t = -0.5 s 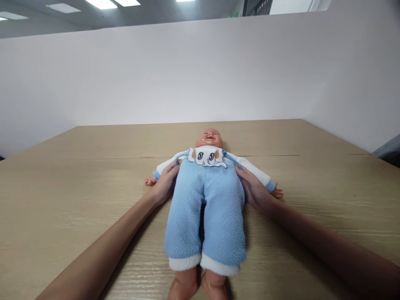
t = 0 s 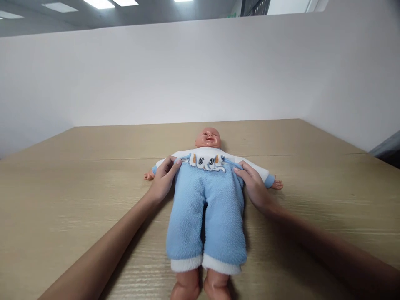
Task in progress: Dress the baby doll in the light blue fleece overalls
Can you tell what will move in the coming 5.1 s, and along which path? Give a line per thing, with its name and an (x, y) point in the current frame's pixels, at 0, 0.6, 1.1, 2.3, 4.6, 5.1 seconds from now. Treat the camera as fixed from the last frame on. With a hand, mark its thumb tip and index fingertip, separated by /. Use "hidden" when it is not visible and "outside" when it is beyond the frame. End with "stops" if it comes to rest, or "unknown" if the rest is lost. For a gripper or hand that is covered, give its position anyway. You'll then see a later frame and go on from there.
left hand: (180, 161)/(181, 168) (177, 160)/(178, 157) (180, 163)/(181, 159) (167, 156)/(170, 160) unknown
right hand: (234, 169)/(236, 174) (178, 131)/(179, 135) (168, 156)/(169, 150) (181, 160)/(177, 155) (204, 156)/(215, 151) (202, 157)/(213, 152)

